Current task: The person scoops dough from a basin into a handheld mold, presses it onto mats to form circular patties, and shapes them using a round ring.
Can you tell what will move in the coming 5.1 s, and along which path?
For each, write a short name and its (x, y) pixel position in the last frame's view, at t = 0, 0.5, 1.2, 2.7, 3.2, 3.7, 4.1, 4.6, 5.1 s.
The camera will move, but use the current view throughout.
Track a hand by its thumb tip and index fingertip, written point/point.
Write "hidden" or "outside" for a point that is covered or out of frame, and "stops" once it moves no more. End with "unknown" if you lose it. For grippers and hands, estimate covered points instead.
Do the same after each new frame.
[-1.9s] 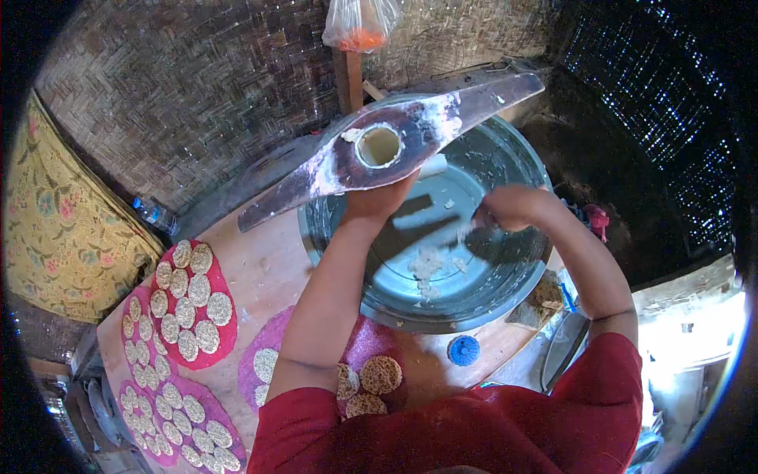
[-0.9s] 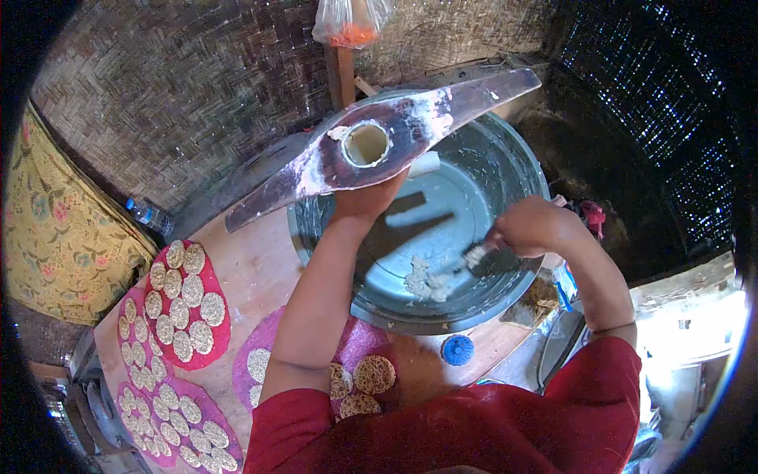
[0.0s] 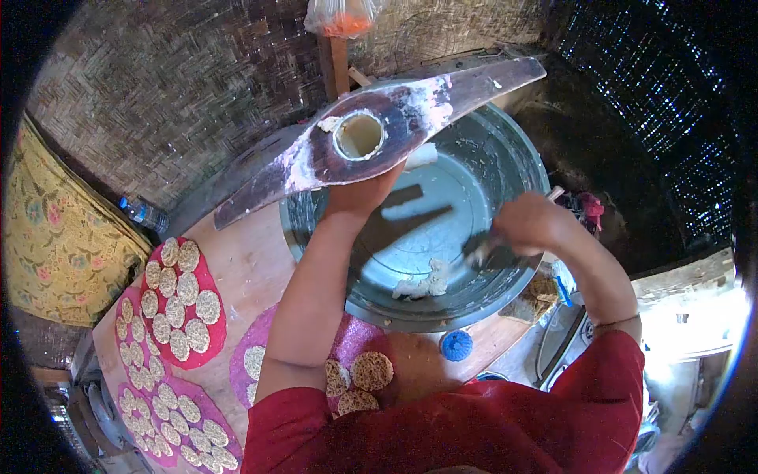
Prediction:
wooden dough press mold with brass barrel: (358, 135) (358, 138) (355, 136) (367, 138) (364, 139) (362, 133) (387, 119) (283, 2) hidden
wooden press plunger with white peg: (419, 156) (423, 156) (421, 157) (422, 161) (421, 161) (418, 157) (426, 155) (357, 177) (118, 323)
knife: (478, 255) (450, 269) (411, 246) (450, 249) (437, 242) (441, 224) (441, 224) (441, 224) (436, 189)
lump of pale dough: (424, 282) (430, 283) (396, 267) (390, 274) (390, 274) (372, 269) (619, 181) outside hidden
left hand: (405, 144)/(395, 114) (407, 150)/(397, 115) (399, 144)/(390, 114) (412, 155)/(405, 121) (410, 154)/(401, 120) (406, 153)/(398, 122) (430, 130)/(413, 96) outside (81, 100)/(71, 76)
right hand: (519, 235)/(501, 239) (484, 257)/(471, 254) (445, 246)/(436, 245) (490, 245)/(471, 242) (476, 241)/(457, 235) (392, 281)/(376, 273) (531, 208)/(536, 108) (462, 213)/(461, 195) (473, 203)/(457, 193)

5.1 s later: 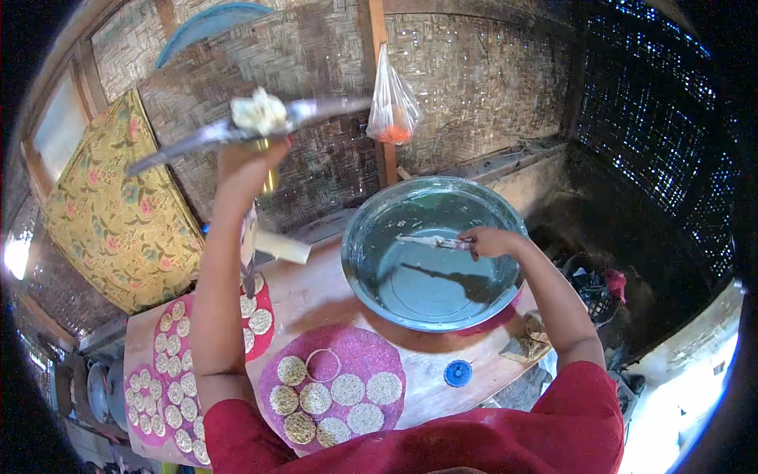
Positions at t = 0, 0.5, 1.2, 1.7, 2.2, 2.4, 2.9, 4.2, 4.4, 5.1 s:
wooden dough press mold with brass barrel: (258, 123) (279, 200) (345, 216) (359, 212) (346, 191) (364, 202) (393, 223) (379, 204) (377, 204) (346, 207)
wooden press plunger with white peg: (252, 241) (273, 290) (324, 299) (332, 296) (275, 285) (285, 279) (282, 234) (305, 289) (301, 288) (273, 288)
knife: (441, 242) (449, 267) (433, 232) (446, 218) (403, 235) (417, 225) (434, 229) (394, 187) (386, 174) (394, 219)
lump of pale dough: (258, 111) (284, 191) (356, 206) (372, 204) (360, 186) (377, 195) (411, 225) (390, 202) (386, 198) (352, 204)
left hand: (287, 144)/(270, 129) (298, 216)/(288, 198) (369, 226)/(364, 207) (387, 217)/(382, 207) (364, 196)/(358, 189) (379, 202)/(371, 196) (389, 225)/(382, 205) (400, 205)/(394, 194) (390, 208)/(390, 198) (355, 208)/(350, 200)
right hand: (466, 252)/(457, 248) (474, 265)/(462, 263) (497, 256)/(478, 233) (511, 234)/(482, 213) (446, 264)/(433, 237) (447, 254)/(432, 232) (474, 247)/(450, 228) (459, 243)/(434, 213) (432, 248)/(424, 213) (437, 273)/(425, 244)

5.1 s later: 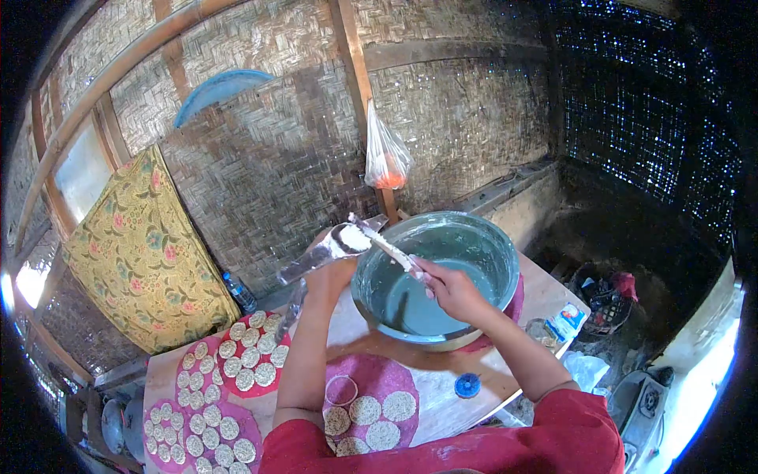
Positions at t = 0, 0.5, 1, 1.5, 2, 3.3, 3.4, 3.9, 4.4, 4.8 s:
wooden dough press mold with brass barrel: (348, 241) (361, 261) (354, 260) (331, 254) (245, 269) (295, 385) (313, 400) (318, 391) (320, 381) (330, 386)
wooden press plunger with white peg: (293, 308) (266, 267) (273, 303) (267, 310) (352, 331) (321, 377) (310, 383) (310, 363) (314, 358) (328, 365)
knife: (391, 250) (415, 270) (404, 251) (419, 251) (436, 313) stops
lump of pale dough: (353, 238) (371, 259) (359, 259) (334, 254) hidden hidden hidden hidden hidden hidden
left hand: (355, 240)/(351, 235) (353, 254)/(345, 245) (363, 266)/(358, 256) (343, 260)/(336, 247) (268, 271)/(268, 259) (269, 384)/(260, 360) (250, 360)/(245, 347) (262, 337)/(266, 339) (270, 337)/(272, 342) (283, 343)/(284, 348)
right hand: (425, 285)/(414, 263) (440, 274)/(423, 272) (468, 263)/(448, 248) (475, 268)/(462, 260) (400, 308)/(363, 335) (359, 419)/(352, 396) (350, 415)/(343, 381) (336, 376)/(341, 388) (336, 373)/(340, 383) (353, 377)/(366, 388)

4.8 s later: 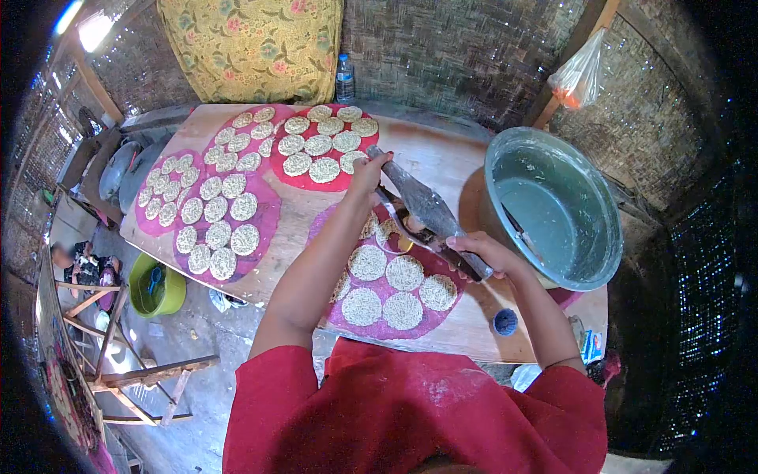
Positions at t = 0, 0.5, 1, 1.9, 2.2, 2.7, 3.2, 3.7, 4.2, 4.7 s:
wooden dough press mold with brass barrel: (411, 230) (402, 225) (273, 177) (245, 244) (364, 219) (466, 245) (452, 237) (453, 234) (448, 242) (388, 245)
wooden press plunger with white peg: (426, 207) (415, 205) (308, 174) (268, 281) (375, 257) (488, 218) (462, 217) (459, 218) (455, 227) (395, 232)
thin round shaping ring: (394, 237) (394, 237) (396, 235) (439, 253) stops
left hand: (390, 150)/(384, 157) (378, 151)/(372, 155) (278, 131)/(218, 124) (174, 253)/(126, 232) (329, 192)/(277, 147) (370, 129)/(429, 133) (374, 159)/(401, 165) (381, 172)/(400, 176) (377, 173)/(394, 179) (281, 113)/(295, 153)
right hand: (451, 239)/(446, 258) (435, 239)/(440, 256) (399, 247)/(407, 210) (441, 268)/(446, 228) (447, 283)/(443, 238) (533, 253)/(507, 253) (499, 226)/(482, 257) (495, 221)/(490, 252) (487, 234)/(493, 267) (458, 248)/(446, 235)

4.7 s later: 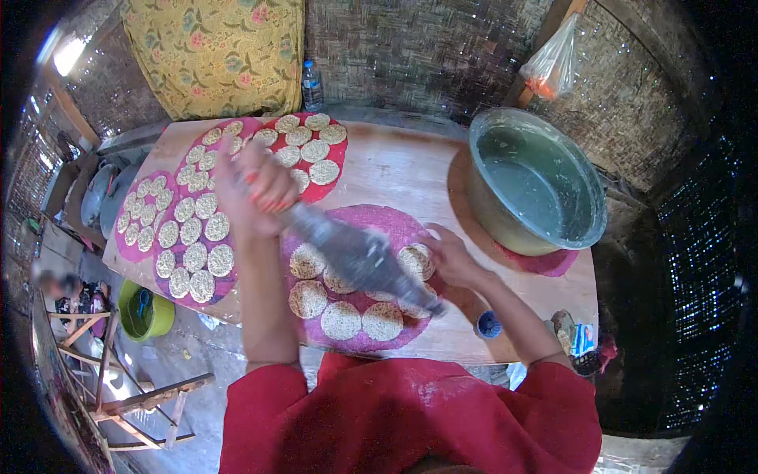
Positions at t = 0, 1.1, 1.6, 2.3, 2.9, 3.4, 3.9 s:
wooden dough press mold with brass barrel: (349, 267) (278, 364) (280, 366) (267, 347) (380, 285) (486, 185) (464, 127)
wooden press plunger with white peg: (355, 252) (285, 358) (286, 362) (273, 341) (388, 304) (566, 179) (564, 131)
thin round shaping ring: (416, 262) (414, 262) (415, 262) (399, 229) (408, 230) stops
left hand: (228, 139)/(245, 180) (185, 268)/(196, 301) (182, 276)/(194, 306) (149, 264)/(171, 294) (413, 323)/(414, 303) (492, 213)/(493, 200) (480, 133)/(477, 111)
right hand: (432, 254)/(420, 241) (422, 263)/(410, 252) (430, 245)/(430, 245) (401, 241)/(399, 232) (453, 273)/(445, 278) (528, 112)/(525, 43) (619, 138)/(606, 127)

